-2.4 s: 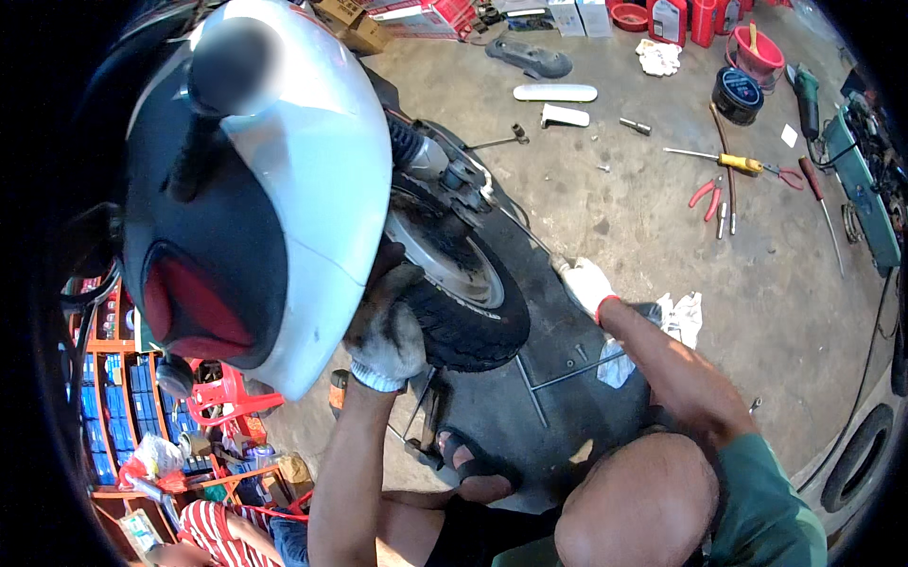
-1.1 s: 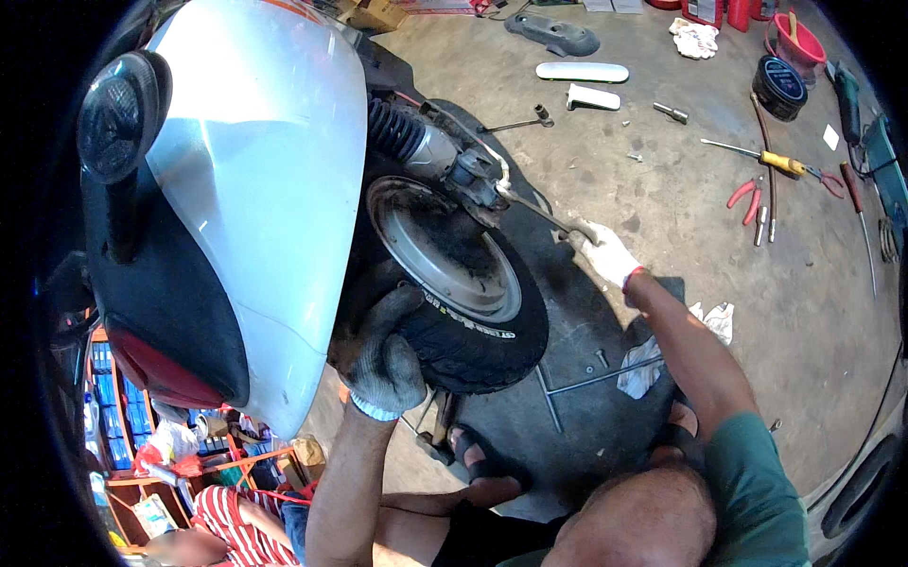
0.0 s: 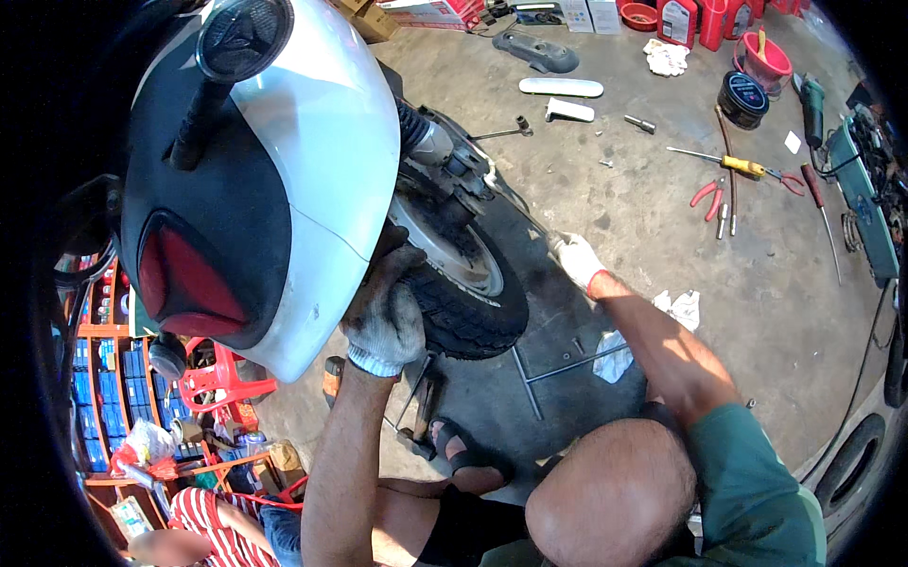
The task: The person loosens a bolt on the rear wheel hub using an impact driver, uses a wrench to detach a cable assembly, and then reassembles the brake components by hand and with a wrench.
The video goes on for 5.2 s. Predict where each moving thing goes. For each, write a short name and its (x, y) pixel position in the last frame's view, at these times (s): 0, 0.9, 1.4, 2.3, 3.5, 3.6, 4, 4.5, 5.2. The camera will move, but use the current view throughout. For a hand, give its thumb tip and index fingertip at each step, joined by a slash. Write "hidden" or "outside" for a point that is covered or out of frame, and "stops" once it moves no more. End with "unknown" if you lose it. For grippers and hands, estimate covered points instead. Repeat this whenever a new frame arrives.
long silver wrench: (524, 213) (527, 217) (522, 221) (722, 330) stops
brake cable with threaded rod end: hidden hidden hidden hidden (348, 365) (348, 365) (348, 365) (348, 365) (364, 300)
left hand: (414, 285)/(415, 254) (412, 283)/(413, 252) (410, 283)/(413, 253) (398, 362)/(395, 326) (338, 413)/(344, 394) (339, 413)/(346, 394) (345, 407)/(356, 386) (340, 413)/(350, 393) (331, 317)/(337, 309)
right hand: (549, 239)/(549, 238) (554, 237)/(554, 242) (548, 236)/(549, 245) (738, 324)/(742, 326) (522, 268)/(506, 270) (523, 272)/(506, 281) (591, 282)/(570, 284) (554, 273)/(540, 277) (477, 356)/(477, 356)

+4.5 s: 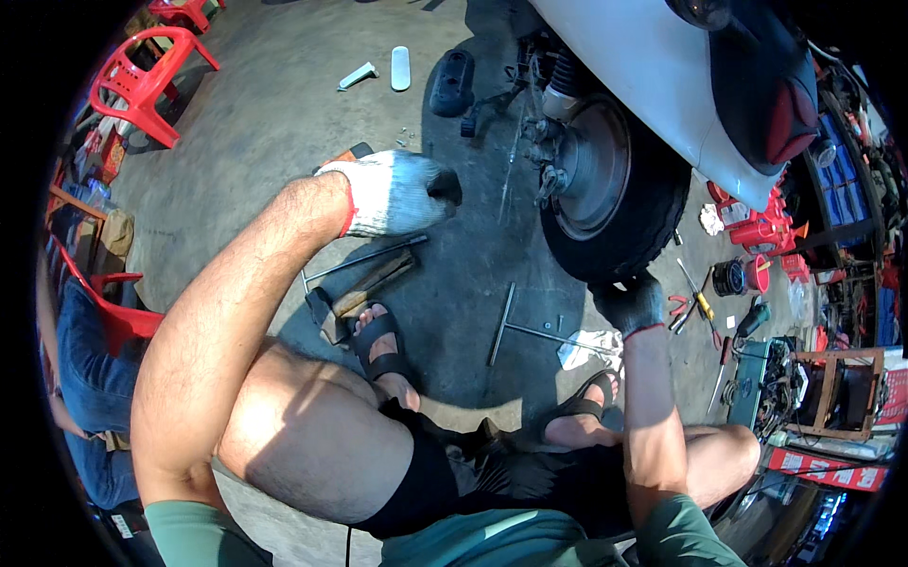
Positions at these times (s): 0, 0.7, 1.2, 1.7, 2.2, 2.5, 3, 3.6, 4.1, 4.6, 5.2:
brake cable with threaded rod end: (511, 167) (515, 140) (523, 194) (526, 206) (537, 193) (542, 188) (545, 195) stops
left hand: (441, 205)/(449, 196) (491, 117)/(481, 117) (525, 158)/(519, 167) (531, 164)/(530, 171) (531, 165)/(531, 171) (535, 165)/(536, 172) (540, 157)/(540, 168) (538, 151)/(541, 159) stops
right hand: (635, 264)/(616, 257) (530, 270)/(520, 271) (532, 239)/(519, 241) (579, 266)/(565, 259) (630, 297)/(609, 294) (618, 333)/(608, 332) (541, 221)/(527, 228) (542, 216)/(536, 219) (560, 209)/(551, 220) (562, 207)/(548, 216) (562, 215)/(547, 221)

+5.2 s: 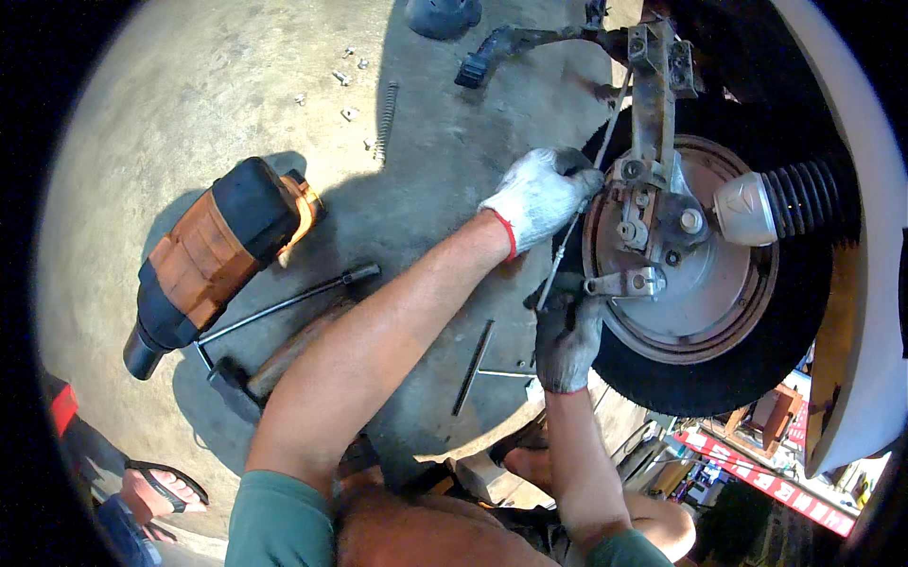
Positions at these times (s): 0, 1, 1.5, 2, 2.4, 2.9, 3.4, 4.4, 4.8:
brake cable with threaded rod end: (569, 231) (609, 213) (612, 214) (616, 211) (619, 216) (614, 221) (606, 230) (593, 243) (594, 245)
left hand: (592, 177)/(584, 182) (620, 151)/(616, 151) (625, 151)/(618, 150) (628, 163)/(626, 163) (634, 117)/(626, 130) (630, 127)/(625, 139) (622, 115)/(624, 122) (597, 225)/(589, 212) (490, 177)/(486, 167)
right hand: (599, 296)/(566, 280) (583, 264)/(567, 264) (589, 262)/(571, 259) (589, 263)/(574, 259) (584, 273)/(586, 264) (584, 279)/(580, 274) (579, 286)/(577, 278) (575, 281)/(576, 289) (574, 284)/(570, 267)

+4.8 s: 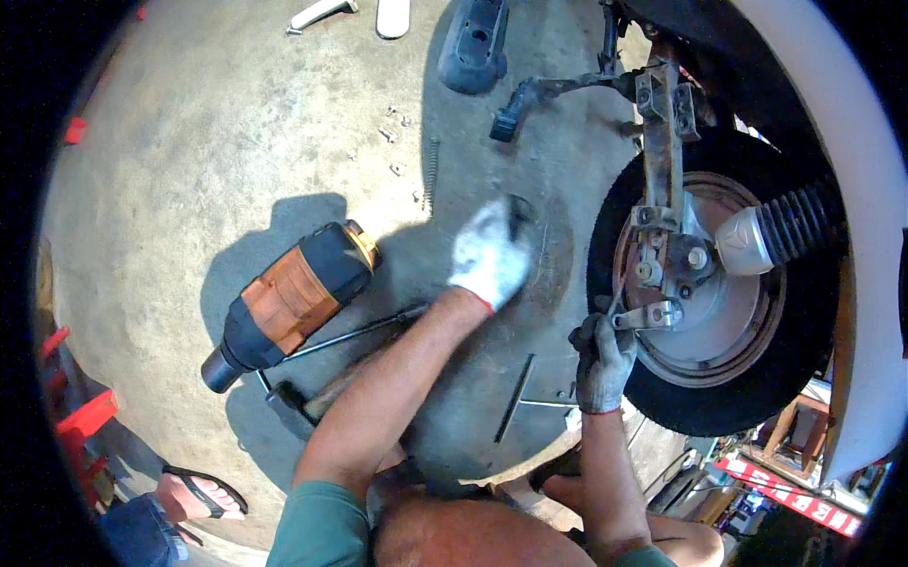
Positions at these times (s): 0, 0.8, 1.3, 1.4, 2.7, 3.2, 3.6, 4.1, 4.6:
brake cable with threaded rod end: (621, 281) (616, 283) (616, 283) (616, 283) (624, 296) (633, 276) (634, 275) stops
long thin coil spring: (431, 176) (545, 256) (595, 354) (597, 353) (611, 335) (625, 300) (629, 290) (628, 287) (633, 281)
left hand: (524, 224)/(521, 214) (542, 281)/(543, 264) (583, 368)/(584, 352) (585, 368)/(586, 352) (613, 312)/(614, 307) (623, 274)/(619, 273) (627, 279)/(621, 273) (629, 280)/(624, 274) (632, 267)/(624, 259)
right hand: (603, 317)/(600, 302) (569, 342)/(556, 331) (584, 386)/(571, 383) (584, 386)/(572, 382) (615, 351)/(605, 341) (628, 331)/(617, 315) (629, 326)/(619, 309) (627, 330)/(619, 318) (627, 330)/(622, 316)

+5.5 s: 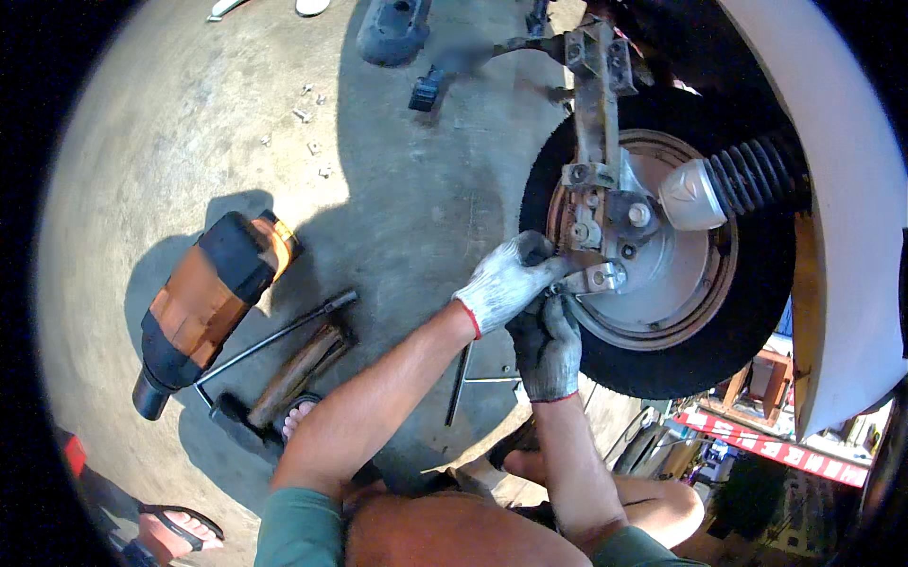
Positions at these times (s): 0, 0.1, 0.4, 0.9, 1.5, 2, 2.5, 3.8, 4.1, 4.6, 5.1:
long thin coil spring: (559, 252) (555, 251) (551, 253) (543, 264) stops
left hand: (560, 264)/(549, 257) (558, 267)/(547, 259) (550, 259)/(546, 254) (544, 256)/(537, 255) (544, 254)/(541, 255) (542, 252)/(536, 249) (545, 251)/(542, 246) stops
right hand: (555, 297)/(548, 287) (554, 296)/(545, 287) (557, 302)/(544, 292) (558, 290)/(536, 279) (560, 285)/(535, 259) (554, 283)/(539, 269) (532, 290)/(518, 285) (567, 296)/(543, 297) (567, 293)/(546, 285) (565, 288)/(545, 278) (566, 285)/(547, 272)

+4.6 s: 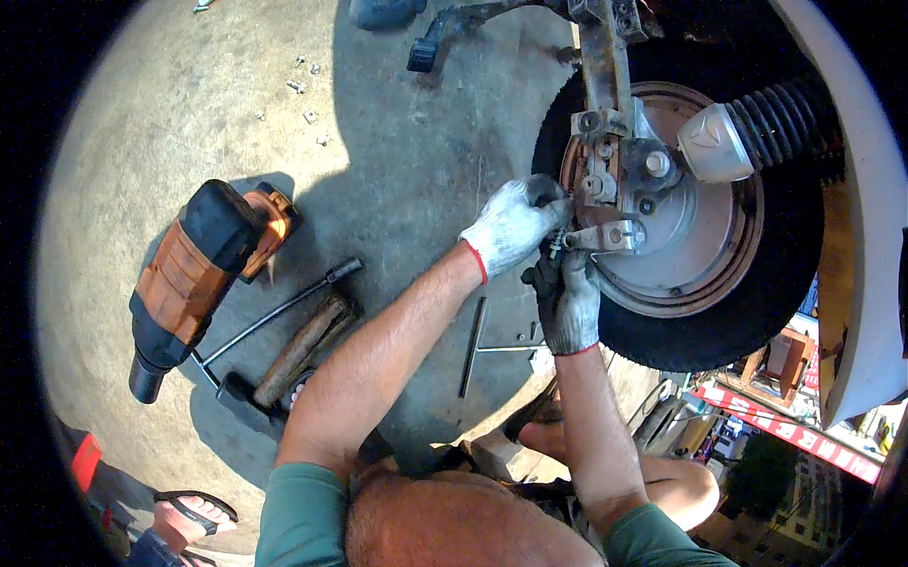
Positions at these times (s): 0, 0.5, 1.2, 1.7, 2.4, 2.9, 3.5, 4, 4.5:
brake cable with threaded rod end: (567, 210) (566, 211) (566, 209) (567, 208) (564, 216) (573, 231) (567, 235) (582, 228) (566, 205)
left hand: (565, 206)/(556, 209) (562, 208)/(556, 208) (564, 211)/(559, 202) (563, 210)/(560, 197) (548, 211)/(549, 195) (584, 261)/(577, 222) (585, 262)/(578, 230) (582, 255)/(574, 225) (478, 276)/(477, 257)
right hand: (581, 251)/(560, 241) (581, 248)/(562, 235) (578, 253)/(559, 237) (575, 249)/(558, 235) (574, 260)/(564, 250) (575, 275)/(573, 256) (572, 277)/(576, 253) (565, 302)/(562, 285) (536, 338)/(532, 328)

